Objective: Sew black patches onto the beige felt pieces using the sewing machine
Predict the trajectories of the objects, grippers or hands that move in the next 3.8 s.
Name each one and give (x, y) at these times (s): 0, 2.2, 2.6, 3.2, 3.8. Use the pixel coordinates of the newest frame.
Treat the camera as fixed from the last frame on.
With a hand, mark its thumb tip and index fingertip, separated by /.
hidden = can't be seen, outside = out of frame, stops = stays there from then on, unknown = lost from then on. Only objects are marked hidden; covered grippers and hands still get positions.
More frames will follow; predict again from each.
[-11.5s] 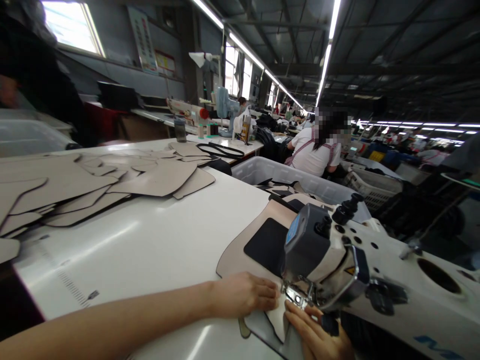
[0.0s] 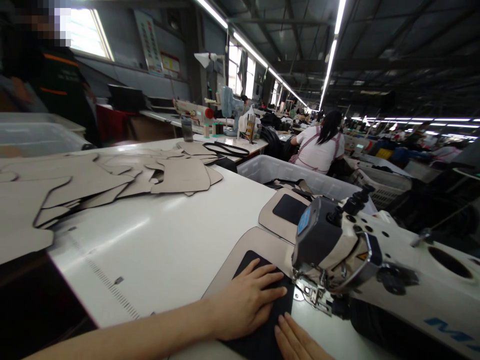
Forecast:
beige felt piece: (225, 280) (230, 277) (238, 268) (257, 282) (255, 274)
black patch: (263, 305) (267, 282) (271, 261) (274, 243) (271, 247)
left hand: (273, 307)/(292, 295) (270, 335)/(288, 326) (279, 308)/(290, 296) (283, 263)/(285, 268) (289, 323)/(301, 311)

